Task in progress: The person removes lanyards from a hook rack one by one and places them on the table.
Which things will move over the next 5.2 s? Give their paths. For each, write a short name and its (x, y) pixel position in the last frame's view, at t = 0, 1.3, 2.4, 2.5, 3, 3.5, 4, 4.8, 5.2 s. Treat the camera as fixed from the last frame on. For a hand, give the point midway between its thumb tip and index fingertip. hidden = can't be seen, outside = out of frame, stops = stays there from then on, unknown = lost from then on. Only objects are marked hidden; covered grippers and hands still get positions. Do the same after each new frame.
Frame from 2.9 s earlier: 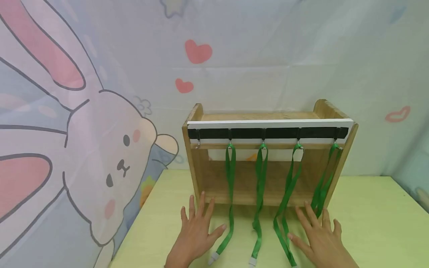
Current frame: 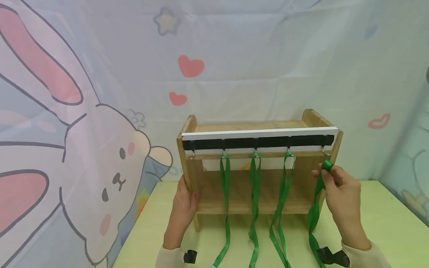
green lanyard: (314, 212) (316, 243) (313, 253) (312, 254) (309, 255) (307, 254) (303, 247) stops
right hand: (312, 166) (304, 207) (303, 238) (303, 239) (301, 241) (302, 236) (301, 217) (286, 178) (280, 173)

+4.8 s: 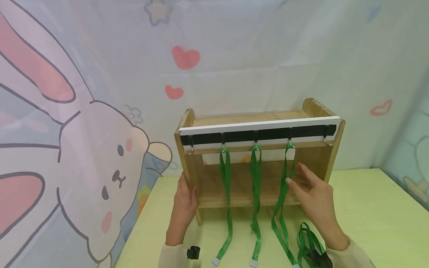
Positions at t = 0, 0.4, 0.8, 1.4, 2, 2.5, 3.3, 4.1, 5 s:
green lanyard: (280, 205) (280, 205) (280, 205) (282, 206) (282, 211) (282, 218) (280, 234) (274, 244) (271, 248)
right hand: (287, 170) (281, 166) (274, 166) (277, 165) (277, 171) (278, 183) (275, 203) (268, 231) (271, 240)

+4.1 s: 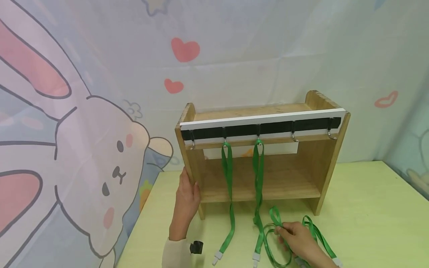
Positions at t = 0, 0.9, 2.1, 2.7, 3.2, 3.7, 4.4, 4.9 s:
green lanyard: (276, 238) (271, 242) stops
green lanyard: (259, 199) (259, 199) (259, 199) (259, 199) (259, 199) (255, 198) (256, 206) (255, 210)
right hand: (270, 226) (273, 234) (272, 189) (263, 168) (256, 159) (248, 163) (249, 164) (254, 176)

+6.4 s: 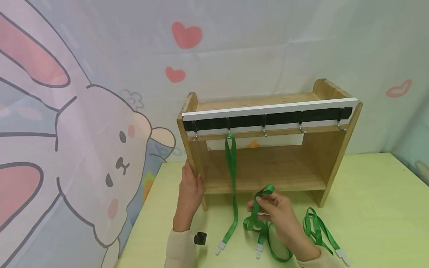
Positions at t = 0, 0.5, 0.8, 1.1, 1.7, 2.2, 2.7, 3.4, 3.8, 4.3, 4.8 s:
green lanyard: (255, 216) (249, 219) (249, 223) (249, 228) (249, 231) (250, 232) (250, 235) (241, 242) stops
right hand: (250, 194) (243, 203) (244, 206) (244, 211) (247, 215) (250, 214) (250, 219) (246, 196) (245, 179) (239, 161) (229, 152)

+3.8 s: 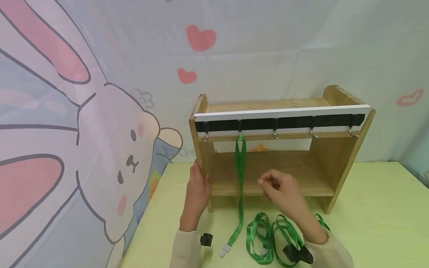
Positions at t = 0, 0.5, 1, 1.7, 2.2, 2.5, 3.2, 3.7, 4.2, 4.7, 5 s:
green lanyard: (241, 194) (241, 194) (241, 193) (239, 195) (234, 201) (237, 204) (233, 210) (230, 216) (227, 226) stops
right hand: (254, 181) (247, 164) (238, 154) (232, 160) (231, 168) (232, 175) (231, 190) (229, 198) (224, 209) (227, 212) (231, 211)

